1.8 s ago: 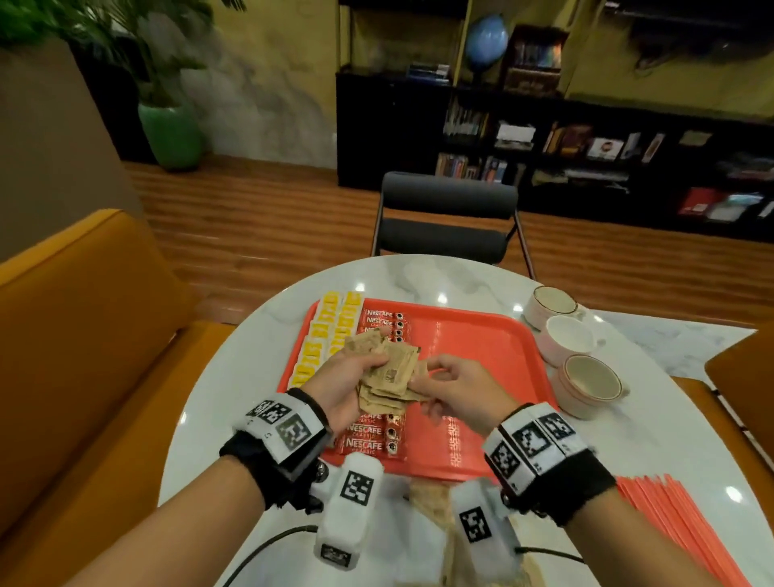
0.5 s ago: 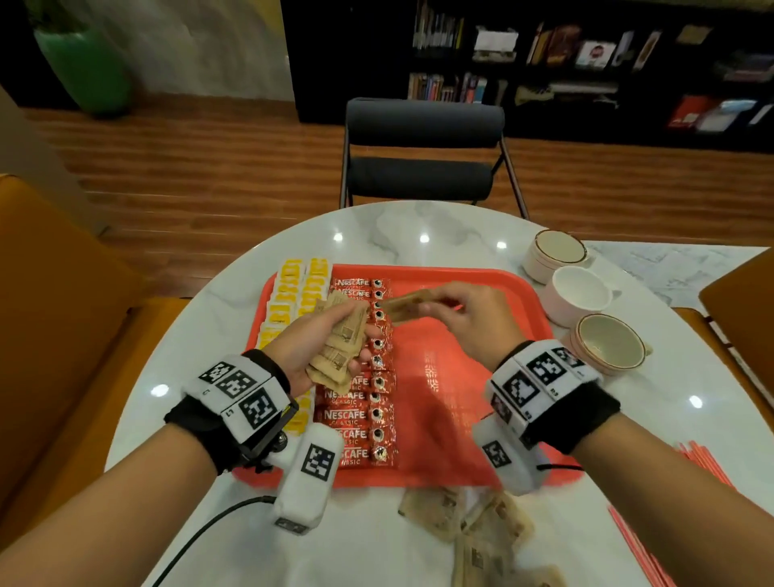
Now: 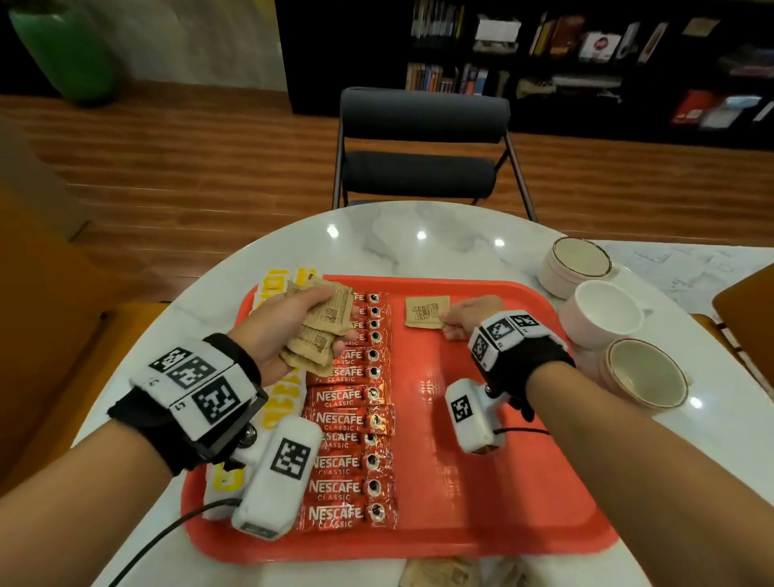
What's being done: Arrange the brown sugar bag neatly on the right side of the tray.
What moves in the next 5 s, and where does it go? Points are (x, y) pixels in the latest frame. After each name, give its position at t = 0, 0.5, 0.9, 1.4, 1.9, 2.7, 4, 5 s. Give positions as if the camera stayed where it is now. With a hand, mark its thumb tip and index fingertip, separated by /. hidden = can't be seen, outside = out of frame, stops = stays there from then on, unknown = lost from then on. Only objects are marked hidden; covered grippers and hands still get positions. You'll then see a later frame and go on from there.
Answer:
stack of brown sugar packets: (318, 327) (304, 321) (310, 322) (324, 326) (346, 359) (349, 360) (346, 346) (317, 382)
brown sugar packet: (427, 311) (410, 307) (410, 305) stops
brown sugar packet: hidden hidden hidden hidden (391, 314) (394, 335) (453, 306) hidden
left hand: (335, 286)/(357, 310) (321, 290)/(339, 306) (328, 294)/(346, 307) (346, 303)/(359, 310) (377, 309)/(389, 336) (394, 329)/(397, 333) (368, 318)/(383, 321) (338, 364)/(373, 342)
right hand: (439, 318)/(442, 324) (421, 307)/(432, 313) (421, 306)/(429, 316) (428, 293)/(441, 305) (403, 317)/(405, 310) (399, 338)/(396, 330) (463, 301)/(474, 310) (417, 323)/(418, 324)

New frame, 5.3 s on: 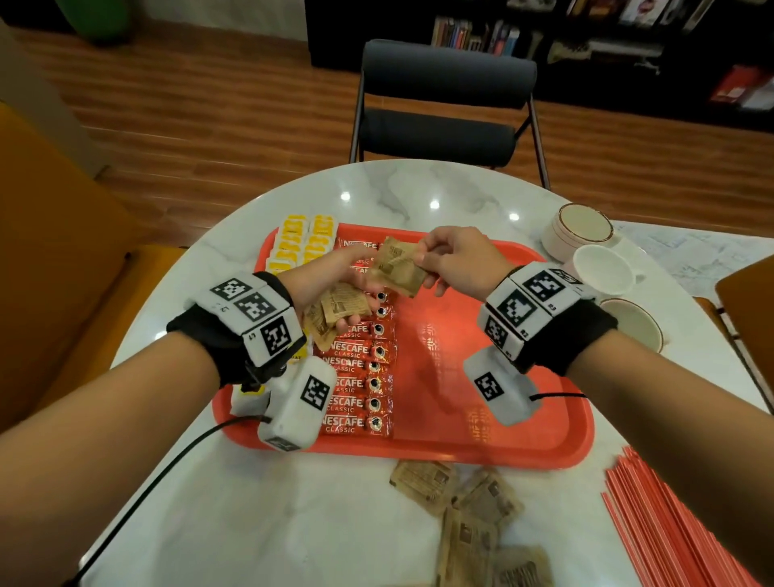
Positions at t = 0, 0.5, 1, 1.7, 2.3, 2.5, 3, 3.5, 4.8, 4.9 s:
stack of brown sugar packets: (335, 311) (331, 304) (344, 299) (329, 276) (324, 281) (323, 282) (329, 285) (348, 322) hidden hidden
brown sugar packet: (398, 267) (388, 269) (387, 255) (428, 267) (416, 269) stops
brown sugar packet: hidden hidden hidden hidden hidden hidden (343, 264) (396, 288) (468, 269) (468, 273)
left hand: (381, 254)/(388, 295) (385, 270)/(390, 278) (392, 251)/(392, 262) (339, 248)/(337, 228) (330, 245)/(334, 230) (336, 248)/(343, 233) (347, 263)/(359, 251) (398, 284)/(399, 288) (400, 296)/(413, 270) (394, 294)/(411, 268)
right hand: (416, 255)/(415, 257) (405, 252)/(402, 243) (397, 272)/(404, 270) (444, 274)/(447, 271) (435, 272)/(437, 272) (433, 270)/(437, 272) (440, 266)/(444, 265) (406, 285)/(415, 285) (480, 282)/(483, 279) (478, 284)/(482, 280)

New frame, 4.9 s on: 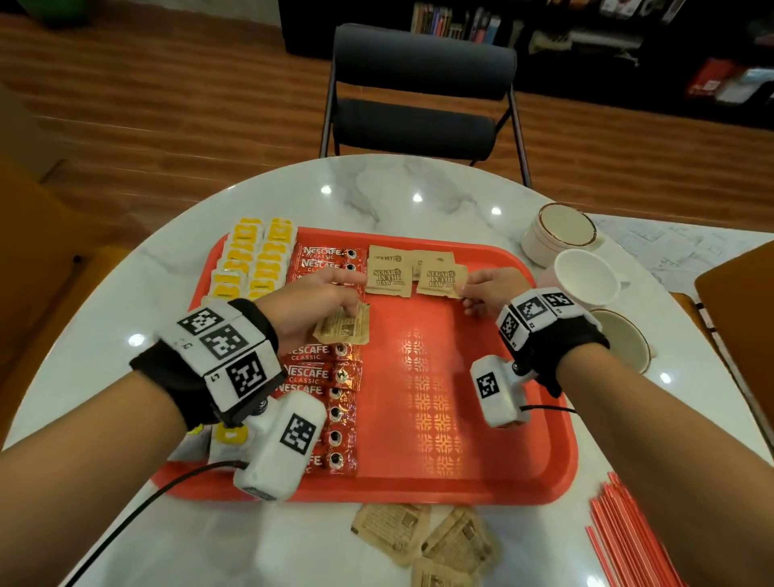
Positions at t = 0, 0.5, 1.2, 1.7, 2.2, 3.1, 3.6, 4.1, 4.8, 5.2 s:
brown sugar packet: (343, 323) (345, 324) (358, 324) (374, 313) (352, 322) (389, 291) stops
left hand: (355, 311)/(375, 279) (356, 310)/(374, 281) (360, 309)/(362, 307) (342, 290)/(347, 325) (345, 320)/(346, 325) (316, 306)/(319, 315) (315, 317)/(319, 330) (322, 321)/(327, 334) (357, 438)/(361, 434) outside/(377, 571)
right hand: (453, 292)/(457, 289) (445, 287)/(457, 284) (423, 289)/(434, 295) (388, 323)/(395, 317) (392, 301)/(384, 293) (404, 293)/(409, 296) (395, 294)/(410, 300) (397, 288)/(412, 294) (439, 391)/(448, 385) outside/(399, 579)

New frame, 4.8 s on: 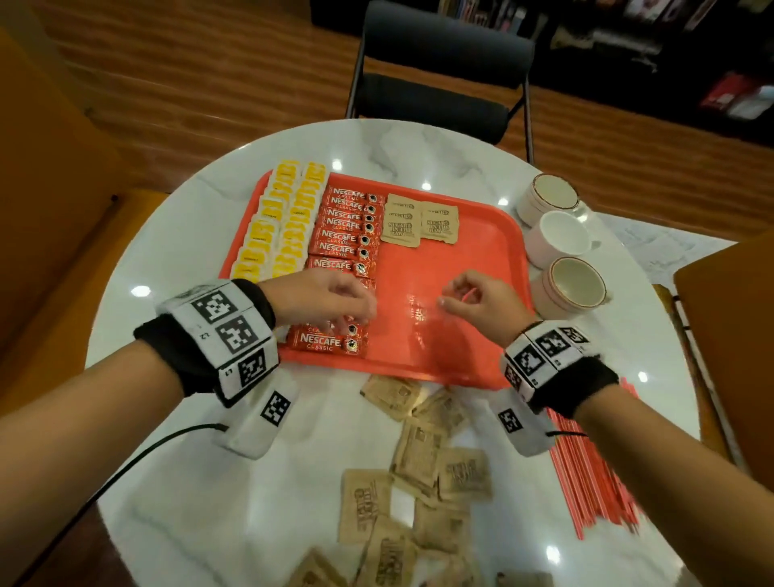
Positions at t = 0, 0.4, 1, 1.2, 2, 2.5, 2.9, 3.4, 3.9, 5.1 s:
bunch of brown sugar packets: (387, 526) (387, 526) (394, 515) (395, 503) (359, 467) (388, 445) (384, 406) (377, 390) (368, 400) (366, 325)
left hand: (376, 310)/(378, 309) (392, 492)/(380, 412) (399, 556)/(374, 458) (397, 545)/(373, 465) (364, 478)/(363, 458) (372, 436)/(397, 416) (392, 374)/(413, 360) (357, 356)/(363, 348) (381, 357)/(405, 372) (398, 286)/(401, 286)
right hand: (437, 299)/(445, 295) (435, 512)/(396, 418) (435, 537)/(404, 418) (423, 540)/(406, 441) (422, 471)/(416, 461) (384, 456)/(378, 448) (365, 418)/(367, 393) (407, 363)/(409, 350) (387, 361)/(373, 357) (431, 295)/(431, 285)

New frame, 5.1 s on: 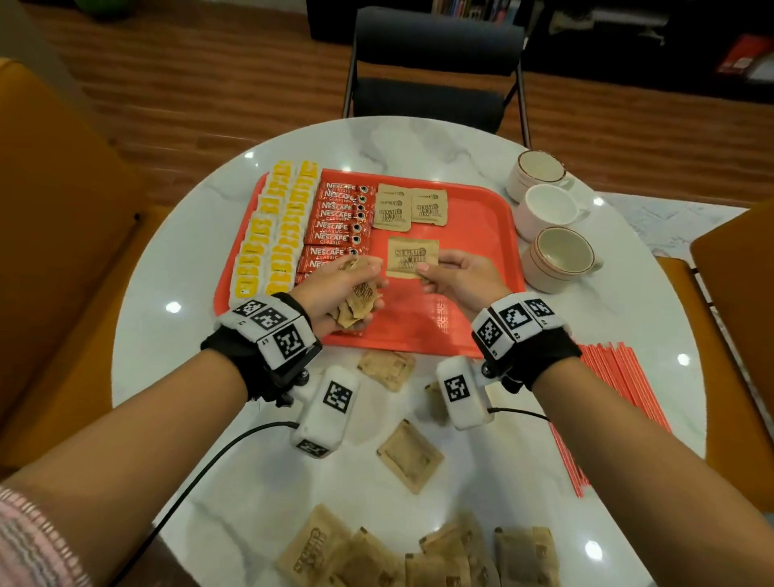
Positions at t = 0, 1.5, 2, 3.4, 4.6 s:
bunch of brown sugar packets: (354, 300) (348, 242) (348, 244) (346, 254) (325, 252)
brown sugar packet: (412, 258) (428, 223) stops
brown sugar packet: hidden hidden hidden (376, 241) (391, 228)
left hand: (382, 263)/(385, 263) (359, 228)/(377, 217) (359, 231)/(378, 218) (368, 238)/(376, 235) (344, 229)/(354, 225)
right hand: (417, 271)/(416, 262) (439, 226)/(445, 230) (438, 218)/(451, 219) (375, 249)/(375, 241) (403, 236)/(406, 239)

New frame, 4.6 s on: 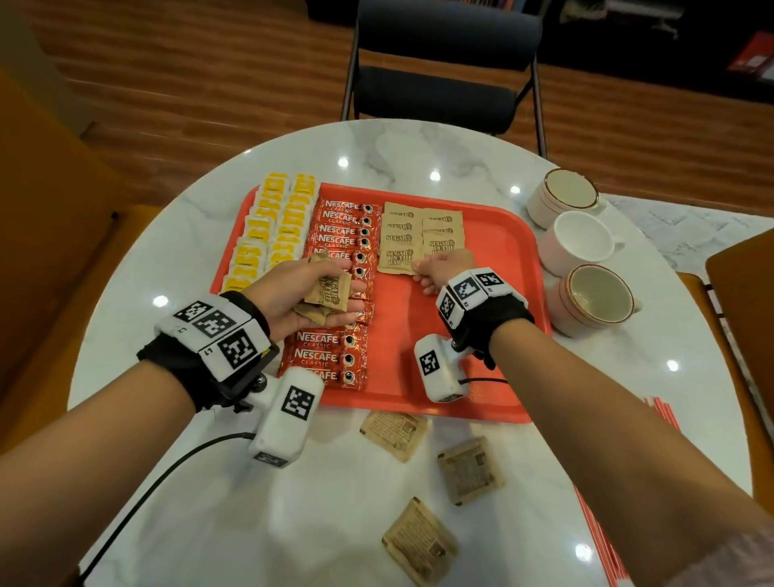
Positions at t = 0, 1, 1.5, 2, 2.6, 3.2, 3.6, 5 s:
bunch of brown sugar packets: (324, 294) (325, 302) (347, 314) (372, 303) (371, 300) (371, 301) (373, 300) (334, 322)
brown sugar packet: hidden (345, 291) (392, 333) (423, 295) (453, 261) (443, 263) stops
left hand: (346, 267)/(358, 262) (348, 287)/(361, 281) (391, 301)/(386, 310) (407, 300)/(401, 310) (394, 280)/(400, 280) (390, 283)/(401, 284) (390, 285)/(401, 285) (380, 304)/(376, 309)
right hand: (413, 265)/(417, 270) (378, 265)/(382, 275) (396, 332)/(390, 330) (421, 305)/(419, 302) (461, 267)/(466, 266) (450, 268)/(461, 274) (456, 268)/(463, 273) (406, 328)/(406, 325)

